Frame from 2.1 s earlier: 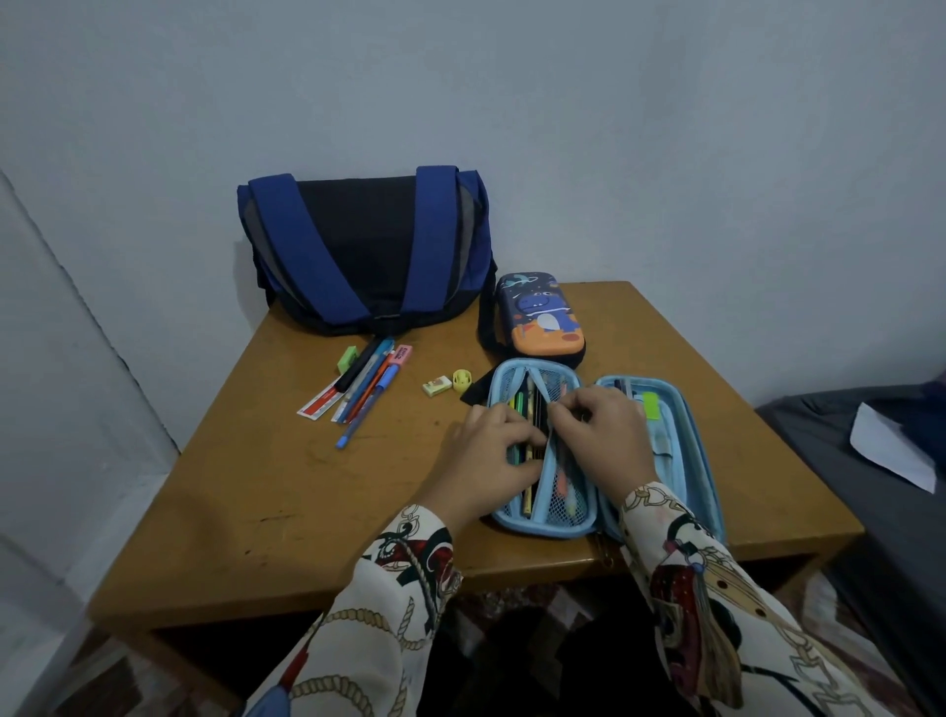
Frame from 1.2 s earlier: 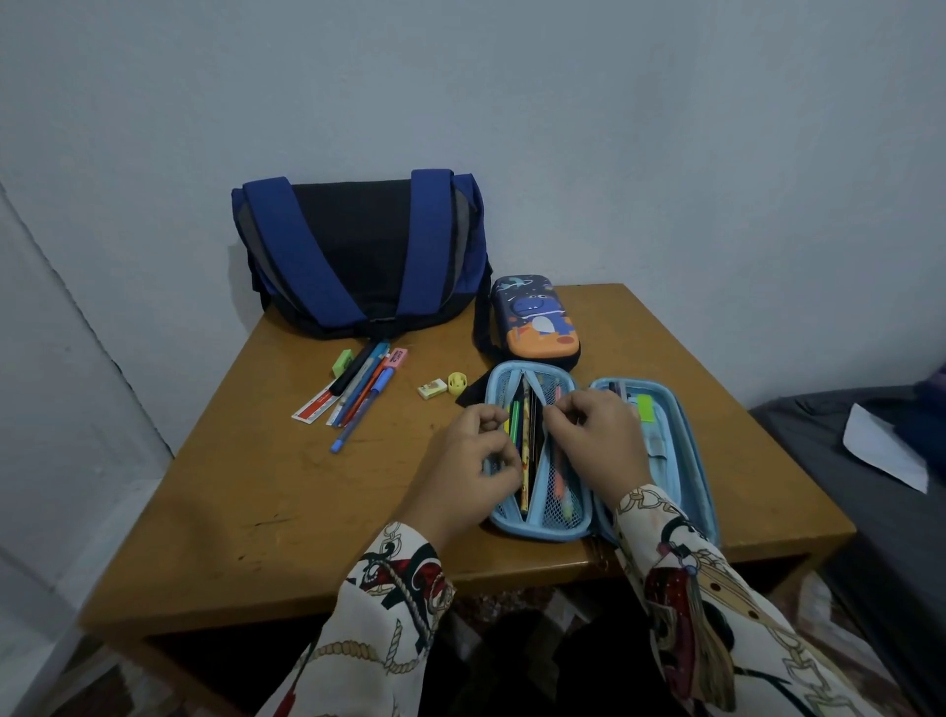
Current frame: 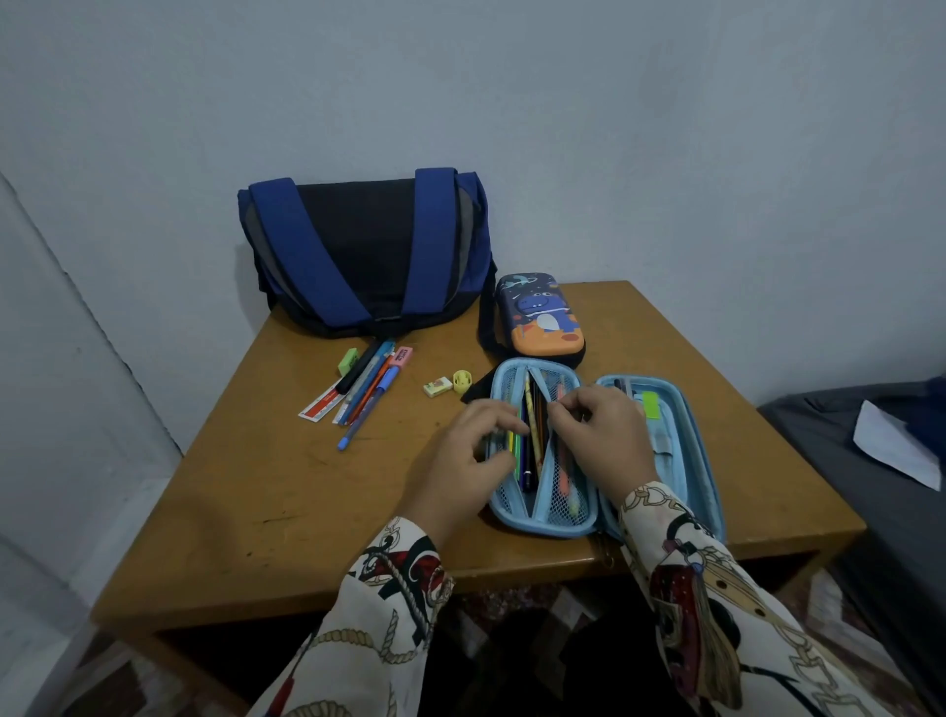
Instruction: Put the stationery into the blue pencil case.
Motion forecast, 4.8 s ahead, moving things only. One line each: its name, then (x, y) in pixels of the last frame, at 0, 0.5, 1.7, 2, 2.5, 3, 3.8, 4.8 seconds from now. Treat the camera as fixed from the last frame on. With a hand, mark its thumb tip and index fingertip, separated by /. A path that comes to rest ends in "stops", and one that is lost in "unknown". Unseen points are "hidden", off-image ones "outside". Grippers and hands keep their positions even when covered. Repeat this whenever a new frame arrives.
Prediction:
blue capped pen: (370, 407) (384, 383) (437, 390) (514, 348) (630, 364) (635, 387) (650, 448) (649, 448)
gray pen with teal cap: (364, 380) (364, 380) (364, 380) (364, 380) (364, 380) (364, 380) (364, 380) (395, 368)
left hand: (509, 452)/(526, 434) (381, 396)/(373, 381) (443, 392)/(427, 396) (524, 346)/(524, 335) (624, 340)/(607, 296) (631, 366)/(617, 328) (658, 411)/(640, 372) (408, 387)/(405, 368)
right hand: (554, 401)/(562, 427) (555, 401)/(563, 427) (677, 417)/(670, 405) (676, 417)/(670, 406) (662, 410)/(662, 408) stops

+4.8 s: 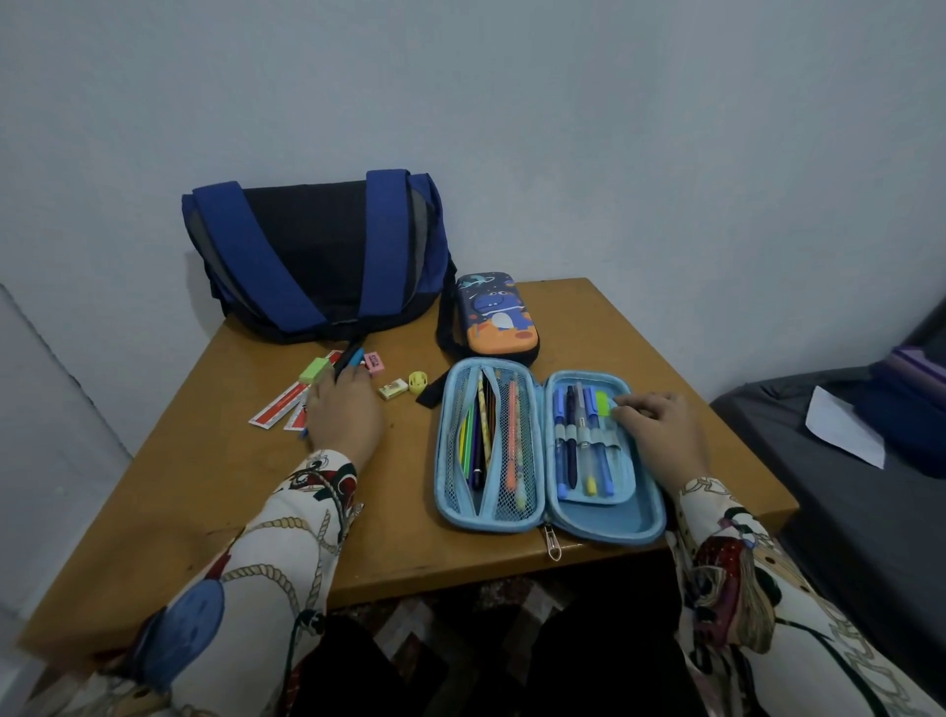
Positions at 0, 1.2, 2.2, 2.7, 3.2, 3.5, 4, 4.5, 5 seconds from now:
gray pen with teal cap: (347, 371) (367, 330) (557, 348) hidden hidden hidden hidden hidden hidden
black marker: (341, 362) (341, 362) (341, 362) (341, 362) (341, 362) (341, 362) (338, 368) (363, 376) (365, 382)
left hand: (362, 390)/(360, 371) (373, 332)/(360, 336) (555, 326)/(552, 304) (572, 370)/(574, 369) (564, 370)/(570, 372) (490, 349)/(507, 334) (337, 395)/(328, 375) (348, 395)/(356, 380) (335, 381)/(331, 383)

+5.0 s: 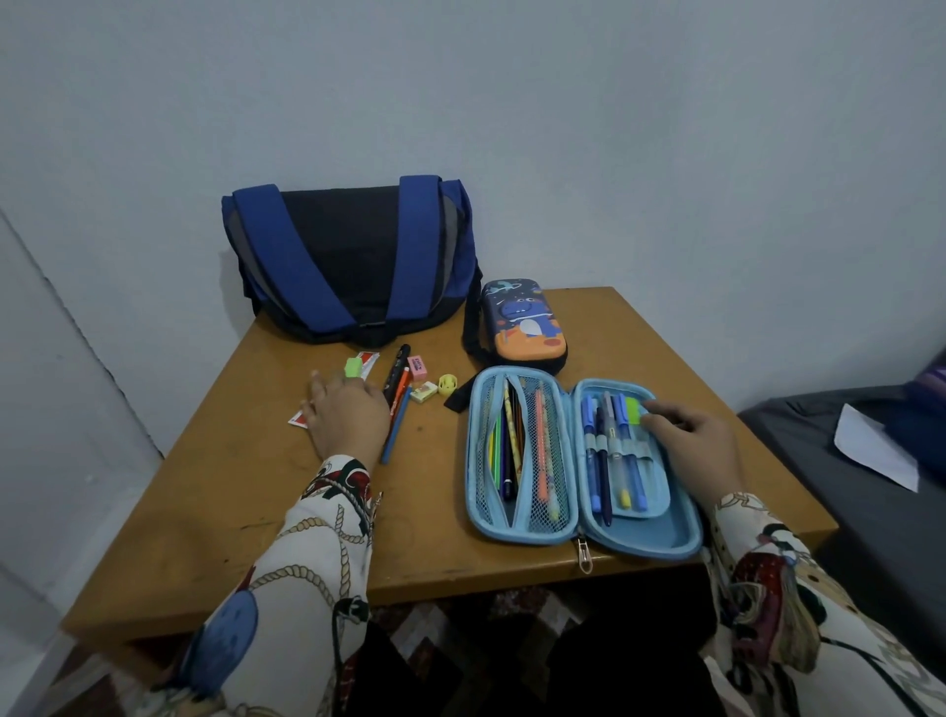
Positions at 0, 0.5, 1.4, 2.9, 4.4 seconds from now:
red and white ruler: (331, 393) (352, 379) (469, 301) (617, 369) hidden
red and white ruler: (359, 371) (359, 371) (359, 371) (359, 371) (338, 397)
small green eraser: (353, 367) (384, 377) stops
left hand: (365, 382)/(360, 384) (352, 410)/(328, 403) (485, 330)/(474, 318) (625, 361)/(613, 371) (373, 357)/(369, 343)

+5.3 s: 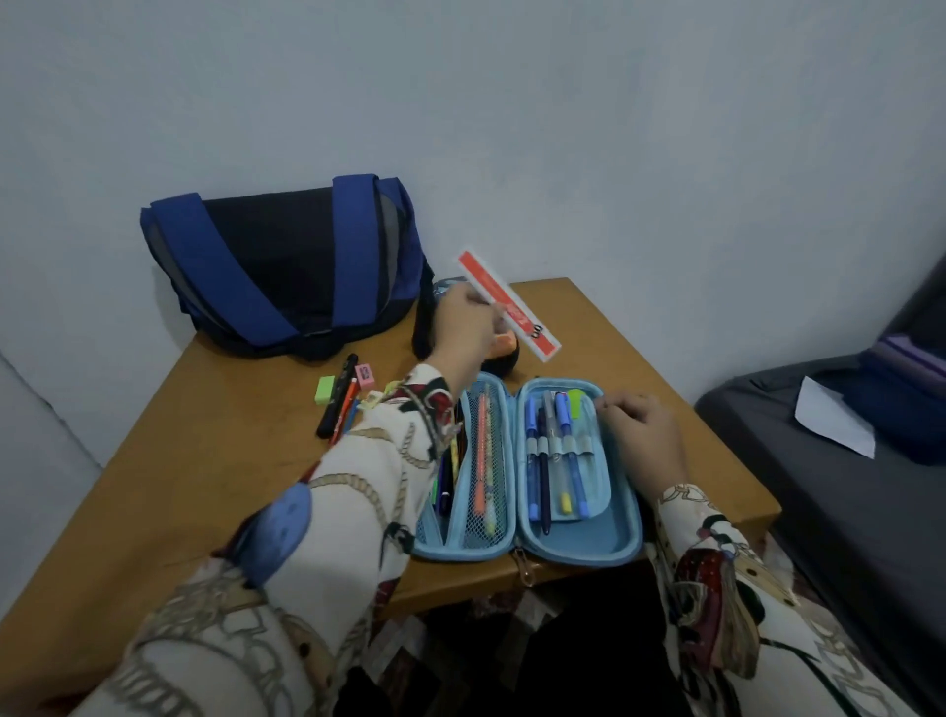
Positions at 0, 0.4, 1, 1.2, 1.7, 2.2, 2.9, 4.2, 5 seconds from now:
red and white ruler: (508, 305) (572, 346) (582, 382) (577, 388) (577, 388) (566, 396) (542, 458) (543, 480) hidden
left hand: (495, 314)/(497, 307) (554, 343)/(565, 343) (587, 387)/(598, 393) (606, 397)/(597, 400) (559, 370)/(572, 386) (510, 385)/(526, 364) (500, 387)/(523, 364) (505, 386)/(526, 363) (508, 386)/(521, 354)
right hand: (599, 402)/(587, 407) (597, 409)/(586, 410) (598, 412)/(598, 395) (612, 412)/(612, 395) (607, 409)/(596, 407) (575, 405)/(582, 409) (540, 460)/(569, 457) (550, 452)/(561, 416) (605, 407)/(591, 386)

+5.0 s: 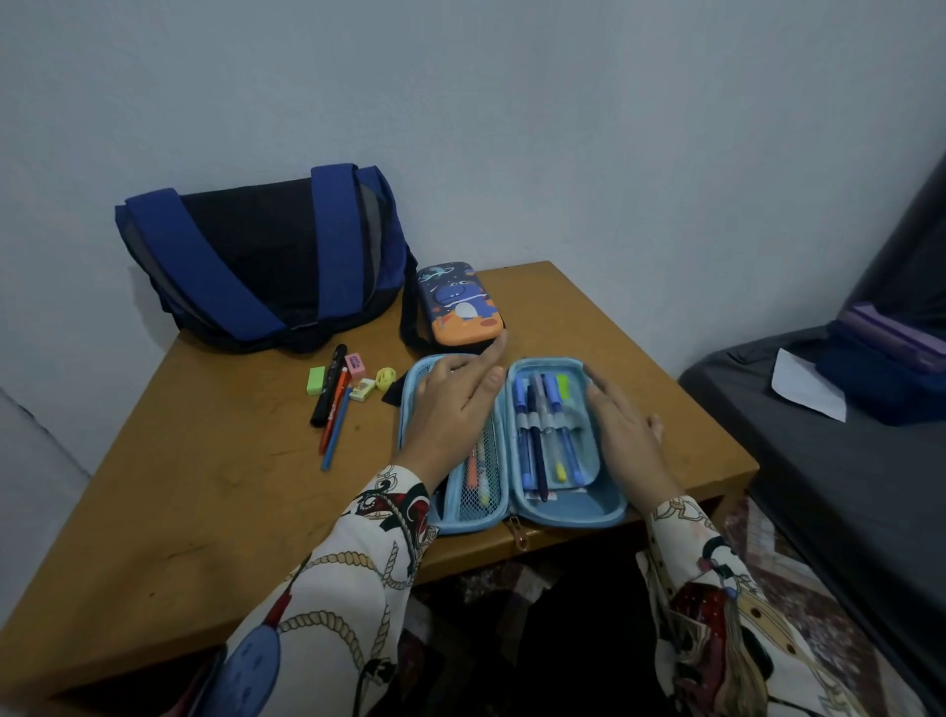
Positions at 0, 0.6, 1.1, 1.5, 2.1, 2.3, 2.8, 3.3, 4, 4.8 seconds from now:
left hand: (498, 364)/(510, 332) (527, 409)/(530, 388) (533, 413)/(537, 383) (533, 416)/(540, 403) (538, 399)/(535, 375) (536, 391)/(536, 380) (530, 378)/(526, 376) (354, 371)/(355, 359) (360, 370)/(357, 387) (451, 416)/(467, 418)
right hand: (592, 380)/(578, 361) (557, 404)/(570, 378) (560, 395)/(549, 378) (562, 397)/(549, 380) (564, 397)/(553, 377) (562, 396)/(552, 378) (565, 399)/(551, 381) (581, 393)/(563, 377) stops

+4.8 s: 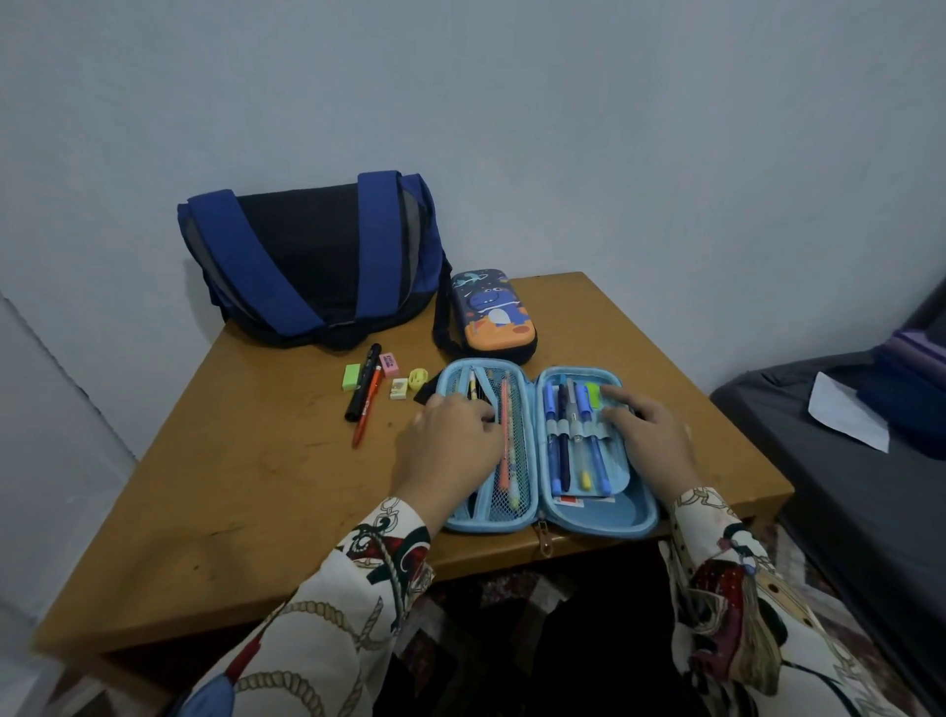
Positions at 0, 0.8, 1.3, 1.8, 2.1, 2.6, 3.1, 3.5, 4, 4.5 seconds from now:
pale yellow eraser: (399, 389) hidden hidden hidden (400, 366) (472, 396) hidden hidden hidden hidden
left hand: (482, 419)/(497, 422) (406, 385)/(408, 369) (401, 394)/(398, 378) (408, 384)/(398, 375) (406, 377)/(404, 372) (467, 399)/(473, 392) (469, 377)/(471, 383) (473, 381)/(481, 379) (472, 383)/(481, 377) (442, 367)/(454, 365)
right hand: (605, 406)/(592, 388) (605, 407)/(591, 391) (611, 394)/(596, 386) (488, 385)/(511, 402) (486, 405)/(499, 422) (488, 396)/(498, 419) stops

